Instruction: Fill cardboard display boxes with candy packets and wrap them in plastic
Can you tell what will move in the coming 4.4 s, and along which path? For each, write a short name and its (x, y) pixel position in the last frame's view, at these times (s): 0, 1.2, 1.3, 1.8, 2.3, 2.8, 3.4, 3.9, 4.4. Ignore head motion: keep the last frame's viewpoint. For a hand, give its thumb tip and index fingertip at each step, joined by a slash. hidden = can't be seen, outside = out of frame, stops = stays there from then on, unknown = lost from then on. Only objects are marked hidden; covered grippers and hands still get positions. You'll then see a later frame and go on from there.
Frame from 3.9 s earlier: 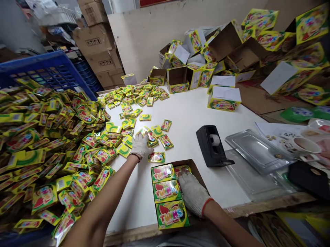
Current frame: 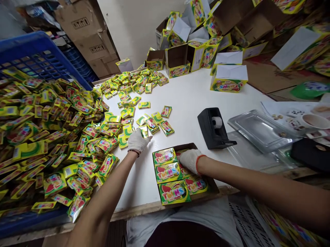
yellow-green candy packets: (143, 132) (170, 142) (179, 148) (185, 157) (179, 156) (184, 155) stops
yellow-green candy packets: hidden (155, 125) (155, 125) (155, 125) (155, 125) (154, 123) (154, 127) (171, 153) (195, 189)
right hand: (187, 169)/(179, 161) (183, 138)/(173, 131) (188, 137)/(181, 137) (186, 149)/(182, 148) (182, 158)/(180, 156) (187, 168)/(178, 157) (185, 157)/(178, 151) unknown

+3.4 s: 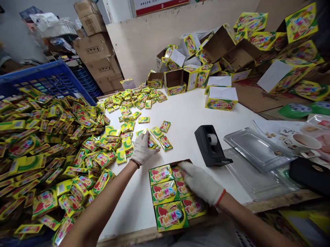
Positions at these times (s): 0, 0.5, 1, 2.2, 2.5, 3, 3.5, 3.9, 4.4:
yellow-green candy packets: (152, 141) (168, 169) (193, 210) (196, 206) stops
yellow-green candy packets: hidden (155, 146) (154, 151) (173, 161) (189, 179) (186, 187) stops
yellow-green candy packets: hidden hidden hidden (127, 153) (127, 146) (128, 141) (152, 157) (176, 160) (182, 169)
yellow-green candy packet: hidden hidden hidden hidden hidden hidden (138, 158) (138, 158) (145, 153)
left hand: (159, 149)/(151, 131) (151, 147)/(155, 138) (153, 155)/(151, 148) (179, 158)/(178, 163) (140, 141)/(135, 138) (132, 141)/(127, 140) (148, 149)/(156, 150) (174, 161)/(171, 163) (146, 153)/(144, 147)

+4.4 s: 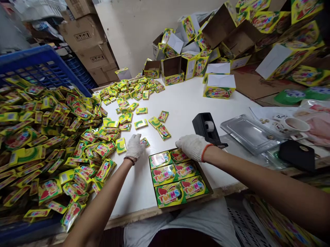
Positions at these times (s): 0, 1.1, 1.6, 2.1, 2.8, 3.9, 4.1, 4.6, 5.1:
yellow-green candy packet: (144, 143) (171, 152) (174, 158) (192, 187) stops
yellow-green candy packets: hidden hidden (99, 173) (104, 169) (176, 162) (184, 171) stops
yellow-green candy packet: (121, 145) (121, 145) (121, 145) (121, 145) (121, 145) (132, 141) (179, 156) (177, 156) (174, 159)
left hand: (145, 143)/(143, 137) (173, 160)/(166, 147) (172, 166)/(166, 147) (114, 169)/(106, 164) (173, 171)/(169, 151) (132, 141)/(135, 142) (172, 149)/(176, 152) (154, 153)/(156, 148) (113, 170)/(108, 165)
right hand: (187, 149)/(182, 149) (182, 158)/(180, 156) (186, 154)/(178, 152) (200, 172)/(199, 177) (192, 180)/(187, 172) (184, 159)/(180, 151) (181, 150)/(178, 139) (178, 151)/(175, 147) (180, 159)/(175, 149)

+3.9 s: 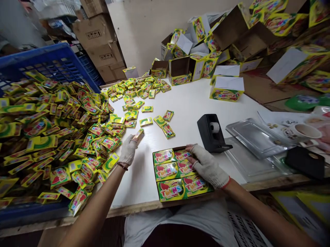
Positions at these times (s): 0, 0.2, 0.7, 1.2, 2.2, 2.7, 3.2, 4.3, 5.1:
yellow-green candy packet: (138, 136) (185, 151) (181, 153) (179, 154) (179, 154) (179, 154) (179, 154) (179, 154) hidden
yellow-green candy packets: (110, 163) (110, 163) (110, 163) (115, 159) (174, 156) (195, 163) (193, 184) (195, 185) (195, 185)
left hand: (138, 136)/(140, 137) (177, 145)/(181, 148) (159, 149)/(160, 144) (118, 163)/(114, 157) (179, 163)/(171, 149) (197, 173)/(186, 147) (140, 163)/(137, 156) (123, 164)/(118, 155) (169, 164)/(181, 159)
right hand: (188, 156)/(184, 149) (187, 146)/(183, 136) (182, 148)/(179, 144) (184, 157)/(179, 147) (182, 163)/(178, 151) (206, 150)/(190, 139) (195, 169)/(199, 174) (188, 158)/(187, 159) (179, 140)/(175, 140)

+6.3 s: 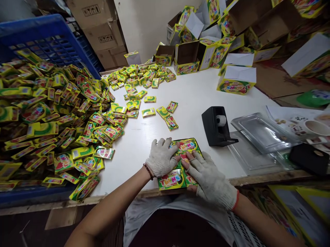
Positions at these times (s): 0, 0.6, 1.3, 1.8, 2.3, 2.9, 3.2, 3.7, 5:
clear plastic lid: (254, 154) (254, 154) (254, 151) (256, 152) outside (189, 136) (199, 139) (198, 161) (181, 163)
clear plastic lid: hidden hidden hidden hidden (318, 178) (188, 135) (198, 137) (199, 157) hidden
left hand: (179, 157)/(179, 144) (186, 171)/(183, 156) (191, 183)/(187, 165) (193, 184)/(187, 165) (180, 145)/(169, 120) (144, 125)/(139, 120) (202, 153)/(197, 129) (203, 157)/(191, 140) (151, 164)/(159, 163)
right hand: (187, 184)/(182, 162) (183, 185)/(182, 157) (240, 163)/(243, 163) (249, 160)/(245, 161) (316, 142)/outside (206, 123)/(210, 128) (187, 135)/(185, 136) (186, 144)/(189, 147) unknown

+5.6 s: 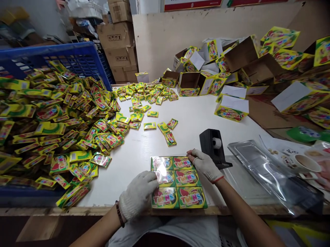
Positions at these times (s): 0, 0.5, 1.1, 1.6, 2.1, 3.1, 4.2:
strip of clear tape: hidden hidden hidden hidden (223, 156) (233, 174) (200, 186)
left hand: (156, 188)/(159, 187) (187, 172)/(186, 161) (196, 179)/(196, 165) (207, 194)/(198, 167) (205, 191)/(198, 167) (207, 194)/(198, 166) (196, 209)/(204, 192)
right hand: (187, 156)/(187, 156) (190, 154)/(186, 154) (198, 179)/(191, 177) (209, 204)/(203, 202) (225, 158)/(223, 162) (222, 177)/(225, 184) (196, 189)/(198, 186)

